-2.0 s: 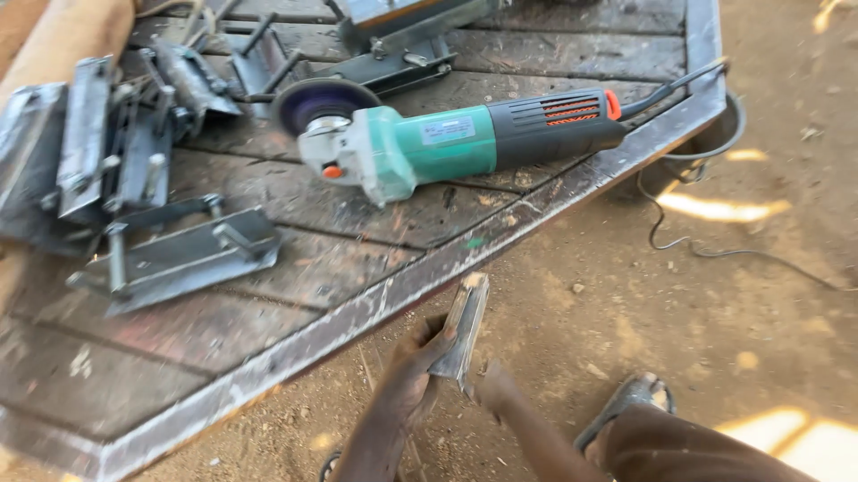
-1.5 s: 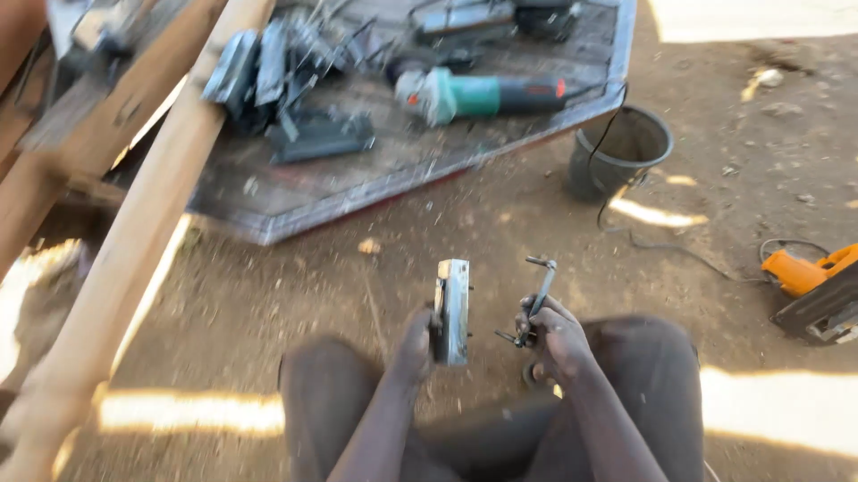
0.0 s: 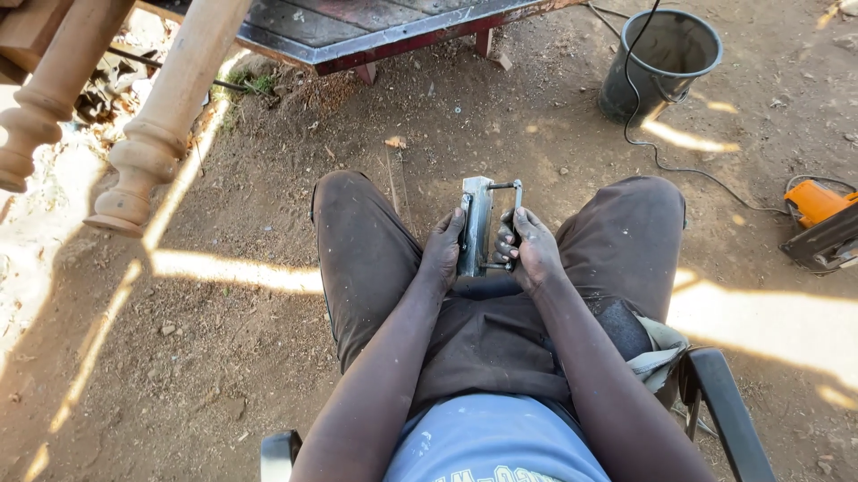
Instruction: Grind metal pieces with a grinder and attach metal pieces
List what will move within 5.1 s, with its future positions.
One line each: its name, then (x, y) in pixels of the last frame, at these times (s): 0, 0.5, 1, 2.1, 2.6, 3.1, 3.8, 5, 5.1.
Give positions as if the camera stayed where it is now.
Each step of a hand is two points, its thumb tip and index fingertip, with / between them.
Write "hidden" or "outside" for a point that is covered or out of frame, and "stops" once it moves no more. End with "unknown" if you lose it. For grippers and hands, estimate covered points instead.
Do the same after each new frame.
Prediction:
teal and black angle grinder: hidden hidden hidden outside (607, 27) (605, 107) (521, 152) stops
steel angle bracket with bolts: (473, 228) (477, 227) (474, 226) (463, 132) (454, 121) (469, 117) (470, 100) (475, 96) (476, 88)
narrow steel strip with two bolts: (517, 225) (490, 227) (487, 225) (469, 131) (461, 121) (475, 119) (479, 99) hidden hidden
left hand: (464, 208)/(471, 212) (468, 206)/(474, 210) (461, 206)/(471, 212) (475, 120)/(467, 128) (465, 106)/(459, 121) (488, 98)/(471, 117) (457, 74)/(467, 94) (473, 67)/(482, 90) (475, 60)/(484, 84)
right hand: (517, 208)/(505, 216) (497, 217)/(500, 220) (469, 226)/(474, 229) outside (606, 7)/(606, 9) (610, 76)/(595, 87) (502, 133)/(517, 125) (503, 125)/(522, 124) (502, 125)/(523, 124)

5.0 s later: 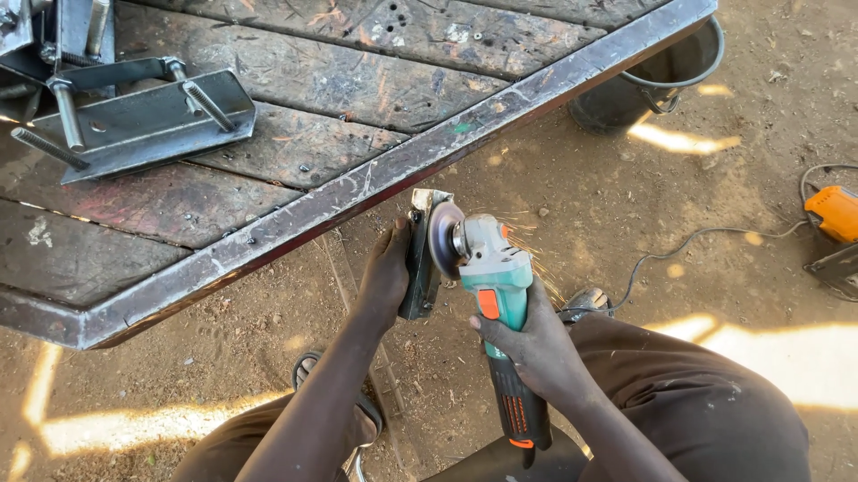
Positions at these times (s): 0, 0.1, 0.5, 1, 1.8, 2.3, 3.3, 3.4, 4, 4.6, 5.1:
teal and black angle grinder: (503, 315) (503, 314) (505, 287) (486, 295) (487, 297) (489, 292) (547, 274) (549, 279) (566, 284) (590, 277) (603, 266)
steel angle bracket with bolts: (421, 257) (420, 254) (421, 256) (405, 251) (400, 245) (408, 246) (433, 277) (435, 274) (424, 313) (79, 13) (106, 72)
narrow steel strip with two bolts: hidden hidden (435, 272) (420, 227) (412, 224) (423, 219) (445, 280) (449, 277) (435, 317) hidden hidden
left hand: (408, 215)/(430, 241) (408, 211)/(432, 239) (406, 220)/(431, 243) (392, 228)/(410, 236) (375, 227)/(404, 235) (390, 234)/(416, 239) (420, 233)/(439, 252) (428, 236)/(446, 254) (434, 291)/(431, 297) (119, 62)/(63, 49) outside
right hand: (473, 312)/(501, 287) (473, 313)/(503, 286) (485, 318)/(525, 272) (475, 333)/(507, 277) (476, 339)/(508, 272) (484, 331)/(514, 267) (514, 279)/(554, 254) (526, 265)/(546, 253) (586, 245)/(547, 248) (618, 243)/(585, 246) (628, 228)/(579, 242)

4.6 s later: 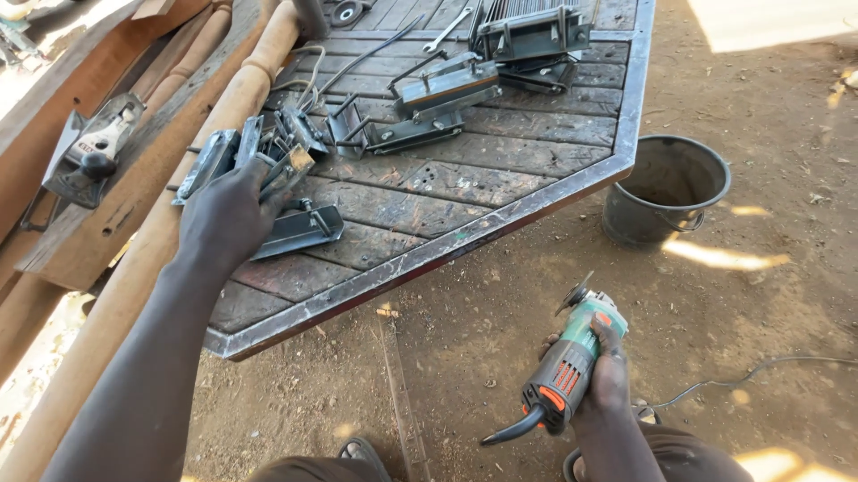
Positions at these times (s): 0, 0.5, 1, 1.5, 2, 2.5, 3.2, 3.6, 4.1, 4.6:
teal and black angle grinder: (576, 351) (586, 341) (586, 331) (596, 345) (587, 343) (531, 366) (516, 381) (511, 386) (501, 383) (497, 384)
steel angle bracket with bolts: (279, 181) (283, 205) stops
rust-edged steel angle bracket with bolts: (449, 87) (473, 73) (441, 36) (441, 332) (434, 402) (426, 340) (429, 336) stops
left hand: (288, 199)/(267, 195) (480, 100)/(455, 22) (480, 3)/outside (462, 320)/(441, 285) (419, 376)/(434, 391) (402, 306)/(419, 319) (407, 304)/(427, 316) (414, 302)/(431, 313) (423, 300)/(440, 319) (419, 296)/(435, 315)
right hand: (593, 321)/(573, 325) (602, 310)/(567, 322) (605, 297)/(578, 308) (613, 309)/(585, 317) (599, 313)/(576, 317) (532, 337)/(513, 362) (517, 358)/(508, 358) (492, 375)/(504, 360) (477, 380)/(492, 356) (472, 383)/(487, 355)

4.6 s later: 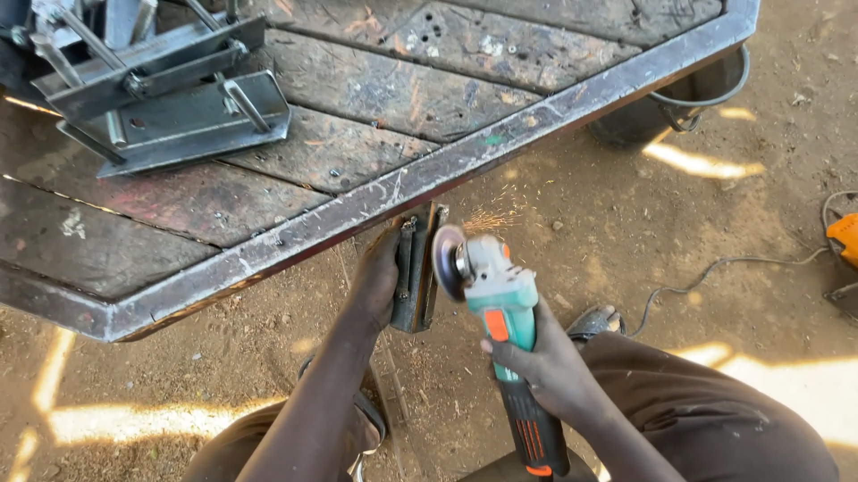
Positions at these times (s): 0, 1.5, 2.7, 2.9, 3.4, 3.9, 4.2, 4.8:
teal and black angle grinder: (512, 337) (514, 304) (493, 317) (493, 316) (492, 315) (493, 317) (501, 310) (564, 275)
rust-edged steel angle bracket with bolts: (417, 270) (423, 282) (404, 266) (404, 268) (406, 268) (403, 266) (410, 269) (443, 295)
left hand: (402, 222)/(423, 246) (414, 239)/(431, 255) (388, 228)/(405, 243) (388, 230)/(416, 243) (387, 256)/(398, 251) (394, 251)/(406, 259) (404, 248)/(417, 264) (436, 241)/(449, 268)
right hand: (483, 340)/(493, 298) (484, 330)/(516, 284) (491, 362)/(502, 304) (493, 359)/(503, 294) (489, 358)/(520, 288) (492, 359)/(518, 289) (492, 354)/(523, 284) (539, 304)/(580, 273)

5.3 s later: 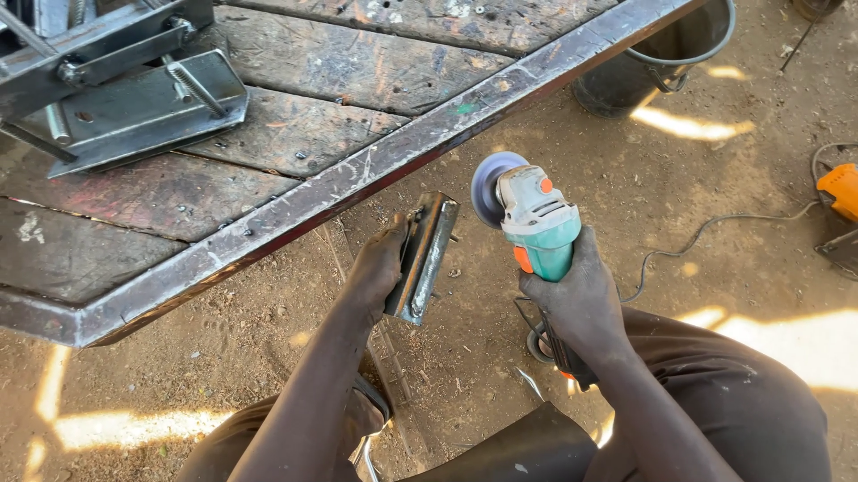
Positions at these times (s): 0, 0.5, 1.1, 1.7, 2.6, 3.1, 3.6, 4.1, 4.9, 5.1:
teal and black angle grinder: (546, 248) (540, 249) (550, 244) (543, 249) (527, 261) (523, 254) (530, 251) (572, 272) (564, 270) (563, 272)
rust-edged steel angle bracket with bolts: (421, 258) (424, 267) (432, 275) (425, 276) (423, 256) (426, 254) (439, 270) (429, 228) (416, 245) (414, 245)
left hand: (403, 216)/(420, 252) (412, 219)/(423, 260) (426, 226)/(433, 262) (422, 223)/(430, 261) (402, 220)/(416, 277) (400, 204)/(419, 230) (444, 243)/(452, 240) (418, 222)/(430, 204) (450, 243)/(430, 241) (443, 236)/(425, 242)
right hand: (517, 273)/(557, 243) (520, 278)/(555, 244) (527, 275)/(567, 235) (525, 279)/(561, 238) (520, 294)/(550, 259) (514, 288)/(547, 252) (516, 283)/(553, 249) (551, 254)/(553, 251) (536, 257)/(550, 248) (537, 256)/(552, 249)

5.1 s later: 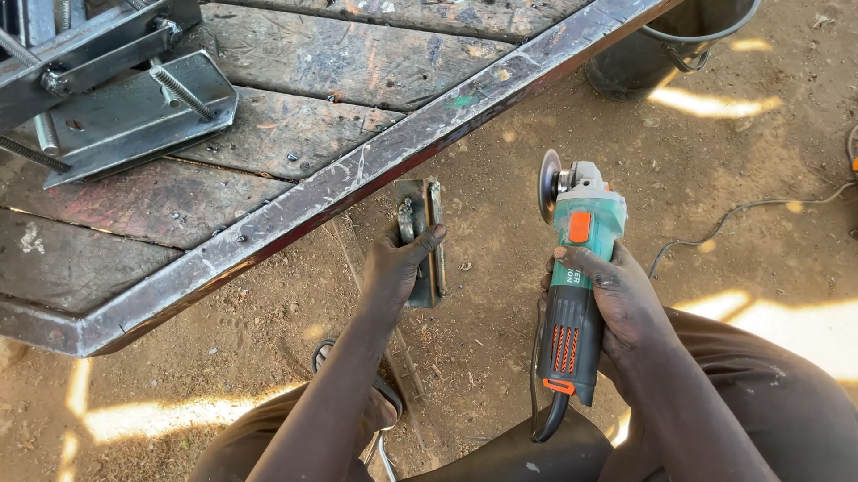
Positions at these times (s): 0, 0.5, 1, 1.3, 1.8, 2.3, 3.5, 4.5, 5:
teal and black angle grinder: (576, 268) (584, 273) (557, 281) (545, 286) (534, 290) (543, 287) (531, 262) (538, 263) (537, 257)
rust-edged steel angle bracket with bolts: (421, 242) (374, 311) outside outside outside (319, 409) (431, 240) (427, 240) (413, 252)
left hand: (450, 232)/(432, 239) (381, 300)/(354, 294) outside outside outside (353, 463)/(303, 427) (425, 277)/(420, 255) (432, 278)/(426, 245) (417, 229)/(421, 234)
right hand: (549, 252)/(565, 243) (552, 257)/(569, 242) (532, 270)/(544, 248) (523, 279)/(534, 252) (515, 284)/(526, 263) (512, 274)/(526, 255) (511, 292)/(548, 246) (519, 296)/(554, 250) (517, 289)/(554, 243)

